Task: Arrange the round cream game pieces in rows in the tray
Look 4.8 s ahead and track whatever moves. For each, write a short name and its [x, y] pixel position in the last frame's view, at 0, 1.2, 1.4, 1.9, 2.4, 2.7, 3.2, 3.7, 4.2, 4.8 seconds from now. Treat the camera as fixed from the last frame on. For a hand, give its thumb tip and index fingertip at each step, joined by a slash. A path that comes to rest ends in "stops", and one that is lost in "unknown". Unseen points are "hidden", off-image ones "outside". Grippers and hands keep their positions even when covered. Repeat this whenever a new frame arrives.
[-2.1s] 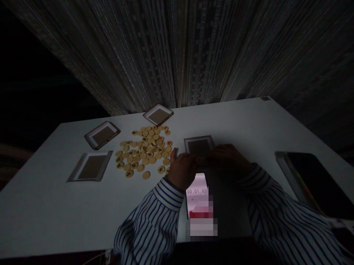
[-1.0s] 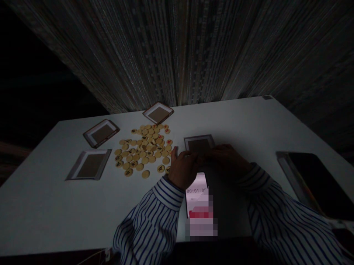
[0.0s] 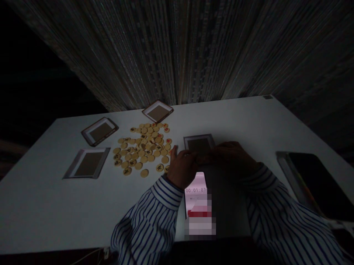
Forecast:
left hand: [195, 161]/[199, 155] [195, 162]/[200, 155] [195, 162]/[200, 156] [194, 162]/[199, 155] [184, 160]/[190, 151] [184, 160]/[190, 150] [184, 158]/[189, 149] [178, 160]/[181, 156] [139, 177]/[142, 176] [122, 164]/[125, 161]
right hand: [214, 156]/[209, 155] [211, 159]/[206, 159] [212, 158]/[207, 159] [215, 153]/[209, 152] [219, 148]/[215, 143] [217, 149]/[212, 143] [218, 148]/[214, 141] [220, 143]/[218, 143] [218, 142]/[215, 139] [178, 155]/[177, 155]

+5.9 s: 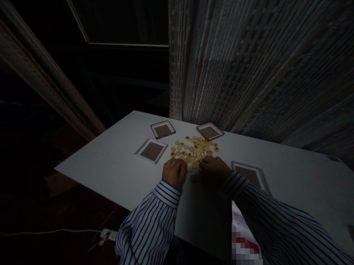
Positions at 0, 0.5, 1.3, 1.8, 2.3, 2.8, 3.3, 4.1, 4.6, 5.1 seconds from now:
left hand: [184, 165]/[185, 164] [190, 162]/[191, 161] [201, 174]/[198, 166] [202, 173]/[201, 168] [193, 172]/[192, 166] [183, 180]/[181, 174] [182, 182]/[181, 177] [183, 182]/[180, 175] [185, 176]/[183, 168] [189, 172]/[188, 166]
right hand: [200, 169]/[202, 168] [202, 171]/[202, 170] [202, 168]/[201, 168] [201, 168]/[200, 171] [203, 169]/[200, 169] [202, 171]/[201, 172] [198, 175]/[195, 171] [190, 172]/[188, 170] [190, 168]/[190, 168] [190, 167]/[190, 169]

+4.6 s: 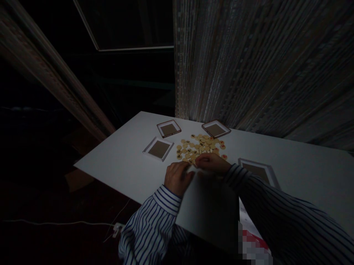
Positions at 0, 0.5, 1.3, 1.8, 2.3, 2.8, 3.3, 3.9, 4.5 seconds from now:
round cream game piece with red character: hidden [195, 165] [195, 165] [196, 166] [203, 166] [212, 170] [224, 171] [233, 170] [247, 165]
left hand: [192, 172]/[189, 165] [195, 168]/[194, 162] [196, 168]/[194, 162] [197, 169]/[195, 162] [204, 170]/[203, 164] [213, 173]/[212, 166] [224, 174]/[221, 167] [233, 175]/[231, 166] [246, 169]/[245, 160]
right hand: [195, 164]/[196, 165] [196, 163]/[196, 165] [201, 158]/[201, 160] [211, 155]/[210, 158] [242, 151]/[236, 152] [260, 160]/[249, 160] [270, 167]/[259, 167] [273, 170]/[264, 171] [276, 170]/[270, 172]

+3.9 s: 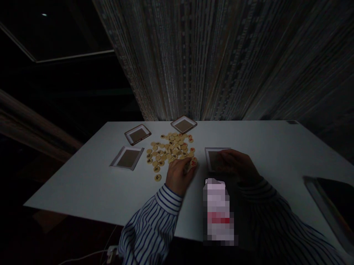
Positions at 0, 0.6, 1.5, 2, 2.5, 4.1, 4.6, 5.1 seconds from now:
round cream game piece with red character: [194, 162] [205, 154] hidden hidden hidden hidden hidden hidden
left hand: [194, 167]/[191, 160] [205, 158]/[203, 150] [208, 162]/[207, 156] [209, 165]/[209, 157] [206, 165]/[207, 157] [204, 166]/[207, 160] stops
right hand: [222, 154]/[218, 156] [225, 153]/[223, 156] [213, 159]/[212, 158] [212, 161]/[209, 161] [213, 159]/[212, 158] [212, 166]/[212, 168] [213, 166]/[211, 167] [213, 167]/[213, 170]

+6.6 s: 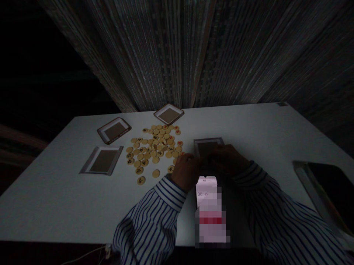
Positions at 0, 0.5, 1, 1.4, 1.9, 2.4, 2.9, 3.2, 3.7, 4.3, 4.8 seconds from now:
left hand: [198, 166]/[204, 160] [197, 165]/[202, 159] [200, 167]/[201, 159] [197, 165]/[199, 157] [145, 159]/[148, 153] [128, 154]/[131, 150] [129, 156]/[132, 152] [127, 156]/[130, 151] [126, 156]/[130, 151] [127, 156]/[131, 152] [129, 156]/[132, 153]
right hand: [209, 160]/[205, 160] [220, 146]/[216, 143] [224, 147]/[221, 143] [225, 147]/[221, 142] [217, 144]/[214, 142] [177, 153]/[176, 149] [171, 153]/[170, 151] [168, 155]/[170, 153] [163, 166]/[164, 165] [164, 148]/[166, 147] [164, 150]/[164, 148]

